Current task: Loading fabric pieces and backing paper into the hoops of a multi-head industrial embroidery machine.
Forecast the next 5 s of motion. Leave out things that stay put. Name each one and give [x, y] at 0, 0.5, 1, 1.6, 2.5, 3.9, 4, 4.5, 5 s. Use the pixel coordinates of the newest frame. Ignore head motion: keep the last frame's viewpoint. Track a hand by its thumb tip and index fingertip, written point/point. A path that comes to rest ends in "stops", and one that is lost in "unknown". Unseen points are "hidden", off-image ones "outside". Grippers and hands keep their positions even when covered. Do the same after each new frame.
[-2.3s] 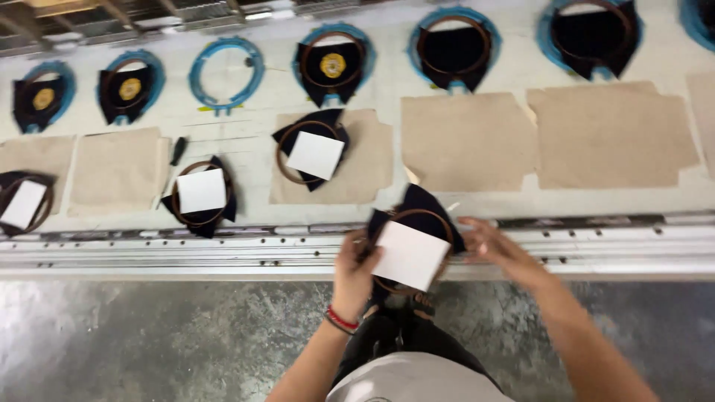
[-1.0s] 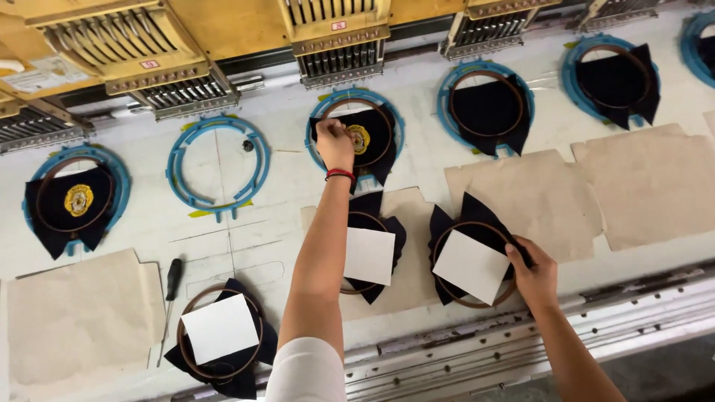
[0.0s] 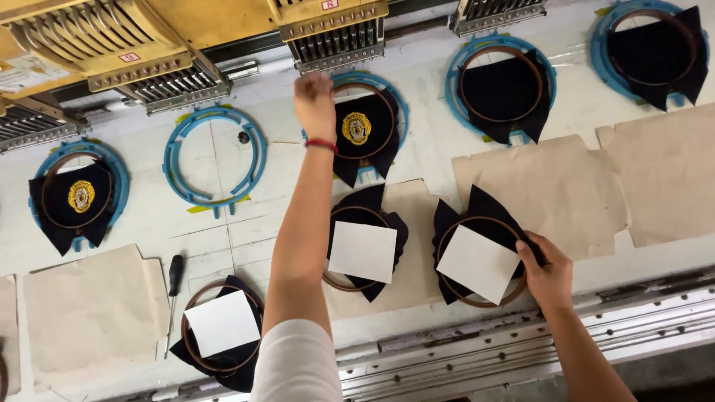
brown hoop with plain dark fabric: [483, 257] [483, 257] [483, 258] [483, 259] [476, 257] [481, 256] [483, 259] [476, 274] [395, 194]
white backing paper square: [478, 264] [479, 264] [479, 265] [480, 266] [463, 274] [494, 274] [524, 197] [355, 130] [341, 104]
hoop with yellow badge fabric: [356, 127] [356, 127] [356, 127] [356, 127] [381, 145] [669, 249] stops
left hand: [324, 78]/[323, 75] [366, 138]/[362, 135] [331, 125]/[331, 126] [369, 142]/[374, 145] [345, 158]/[337, 151] [451, 224]/[440, 204] [451, 232]/[438, 211] [452, 258]/[446, 246] [355, 191]/[349, 180]
right hand: [521, 243]/[523, 235] [521, 241]/[524, 234] [521, 241]/[524, 235] [521, 243]/[524, 237] [395, 151]/[394, 150] [507, 267]/[512, 247] [538, 217]/[539, 194] [369, 136]/[368, 120] [416, 189]/[403, 160]

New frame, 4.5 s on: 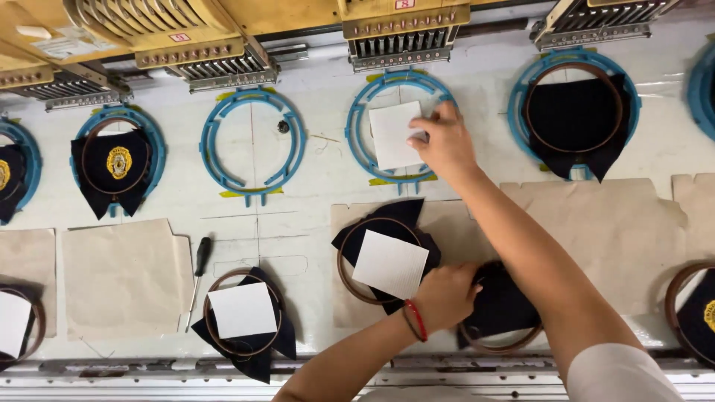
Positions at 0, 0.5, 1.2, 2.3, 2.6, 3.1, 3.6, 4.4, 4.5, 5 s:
brown hoop with plain dark fabric: [499, 307] [431, 215] [414, 163] [402, 122] [407, 122] [400, 122] stops
brown hoop with plain dark fabric: [383, 257] [383, 257] [383, 257] [383, 257] [383, 257] [383, 257] [383, 257] [383, 257] [383, 257] [350, 246]
white backing paper square: [390, 264] [390, 264] [390, 264] [390, 264] [390, 264] [390, 264] [390, 264] [390, 264] [390, 264] [331, 264]
left hand: [478, 286]/[473, 273] [389, 204]/[384, 190] [376, 166]/[366, 146] [355, 108]/[347, 88] [385, 153]/[381, 123] [435, 116]/[431, 103] [307, 218]/[312, 191] outside outside [71, 248]/[68, 233]
right hand: [411, 140]/[412, 124] [457, 218]/[447, 182] [450, 158]/[452, 135] [435, 103]/[431, 97] [473, 141]/[481, 142] [515, 355]/[520, 368] [535, 331]/[526, 348] [349, 287]/[375, 264] [347, 285]/[371, 262] [333, 273]/[357, 253]

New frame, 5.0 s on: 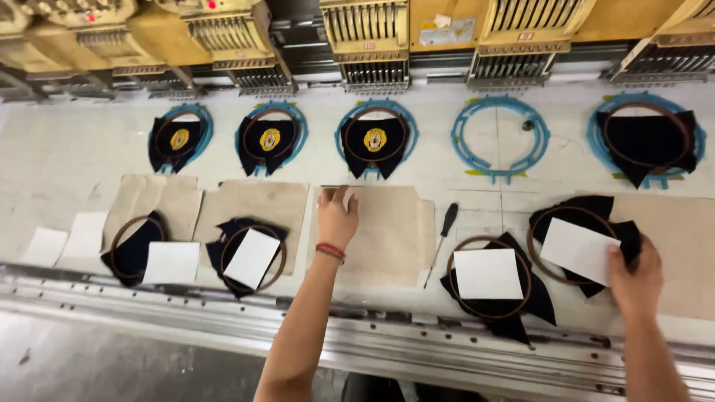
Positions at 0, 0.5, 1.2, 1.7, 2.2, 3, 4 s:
white backing paper square: [580, 250] [590, 251] [581, 247] [574, 236] [574, 236] hidden [575, 236]
hoop with yellow badge fabric: [374, 140] [374, 140] [374, 140] [378, 136] [382, 145] [589, 216] outside
left hand: [355, 194]/[348, 184] [385, 124]/[390, 122] [366, 80]/[367, 77] [382, 175]/[382, 157] [368, 148]/[359, 137] [384, 142]/[392, 122] [550, 245]/[563, 221]
right hand: [614, 247]/[638, 232] [609, 244]/[637, 233] [606, 243]/[637, 231] [627, 245]/[635, 242] [402, 146]/[407, 145] [606, 250]/[610, 241] [618, 236]/[625, 243]

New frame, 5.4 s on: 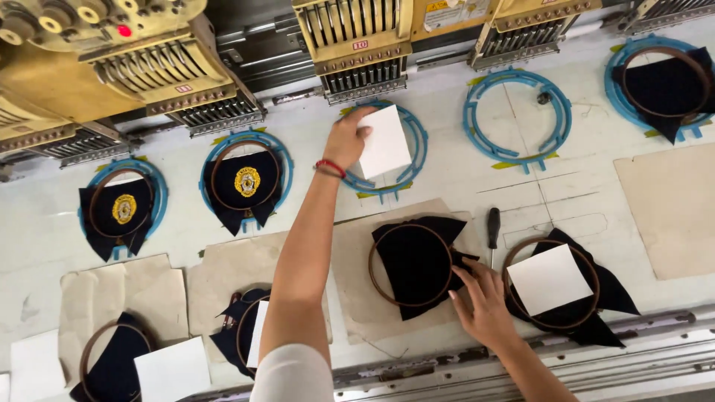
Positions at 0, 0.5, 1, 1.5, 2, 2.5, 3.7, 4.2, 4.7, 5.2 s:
brown hoop with plain dark fabric: [413, 264] [411, 259] [389, 224] [373, 144] [375, 146] [380, 148] [368, 150] stops
brown hoop with plain dark fabric: [553, 285] [553, 285] [553, 285] [553, 285] [553, 285] [553, 285] [508, 278] [352, 310] [348, 310] [344, 309]
white backing paper square: [549, 279] [549, 279] [549, 279] [549, 279] [549, 279] [549, 279] [507, 272] [348, 304] [344, 306] [340, 305]
left hand: [368, 131]/[374, 112] [374, 151]/[379, 127] [354, 217]/[352, 200] [341, 141]/[338, 136] [345, 146]/[336, 131] [354, 139]/[352, 142] [225, 246]/[218, 237] [250, 156]/[251, 157] [235, 164]/[238, 166] [205, 138]/[206, 134]
right hand: [451, 290]/[455, 267] [430, 242]/[431, 220] [416, 196]/[422, 189] [408, 138]/[410, 124] [405, 138]/[412, 119] [399, 130]/[407, 132] [549, 265]/[555, 275] [379, 291]/[387, 282] stops

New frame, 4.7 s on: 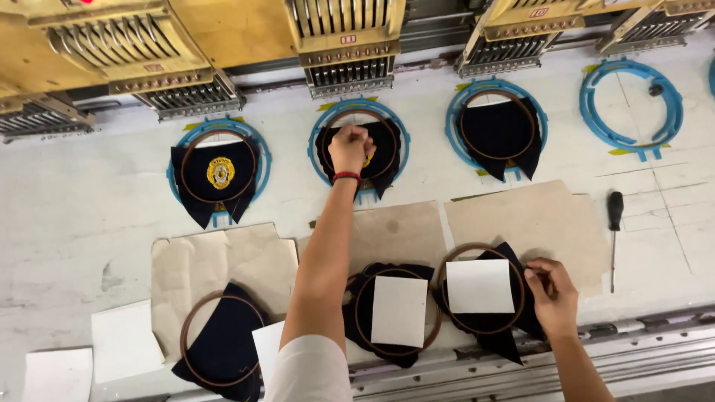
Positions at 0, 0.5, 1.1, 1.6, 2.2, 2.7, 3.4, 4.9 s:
white backing paper square: [479, 286] [479, 284] [477, 284] [477, 284] [477, 284] [477, 284] [487, 268] [360, 147]
hoop with yellow badge fabric: [363, 148] [363, 148] [369, 161] [368, 194] [520, 220] hidden hidden hidden
left hand: [362, 133]/[367, 135] [344, 101]/[346, 97] [385, 191]/[387, 178] [346, 152]/[334, 151] [349, 137]/[352, 132] [374, 222]/[379, 221] [333, 257]/[339, 244] [454, 280]/[442, 247]
right hand: [529, 271]/[529, 265] [529, 270]/[528, 264] [495, 223]/[491, 211] [410, 196]/[409, 179] [562, 241]/[561, 230] [641, 285]/[633, 271] [502, 253]/[503, 249] [514, 268]/[522, 270]

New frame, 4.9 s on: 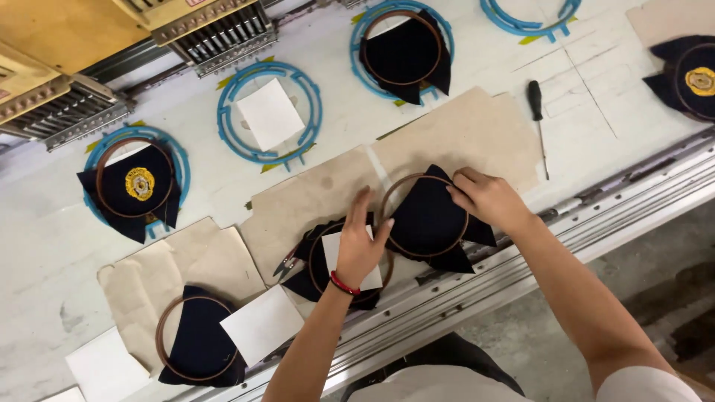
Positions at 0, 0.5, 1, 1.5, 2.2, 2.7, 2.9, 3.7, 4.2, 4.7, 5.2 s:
brown hoop with plain dark fabric: [427, 216] [491, 154] [347, 186] [269, 108] [277, 116] [278, 121] stops
left hand: [390, 219]/[371, 191] [450, 276]/[446, 274] [304, 186]/[299, 187] [231, 114]/[222, 103] [246, 112]/[225, 105] [243, 116]/[240, 115] [246, 113]/[248, 115] [153, 186]/[121, 190] [126, 184]/[133, 182] [72, 156]/[74, 162] [169, 223]/[150, 209]
right hand: [449, 189]/[458, 188] [546, 175]/[570, 171] [380, 167]/[383, 146] [297, 90]/[294, 74] [287, 93]/[299, 72] [288, 88]/[306, 92] [296, 94]/[300, 93] [340, 176]/[343, 173] [341, 174]/[350, 175] [339, 172]/[350, 174] [332, 176]/[348, 177]

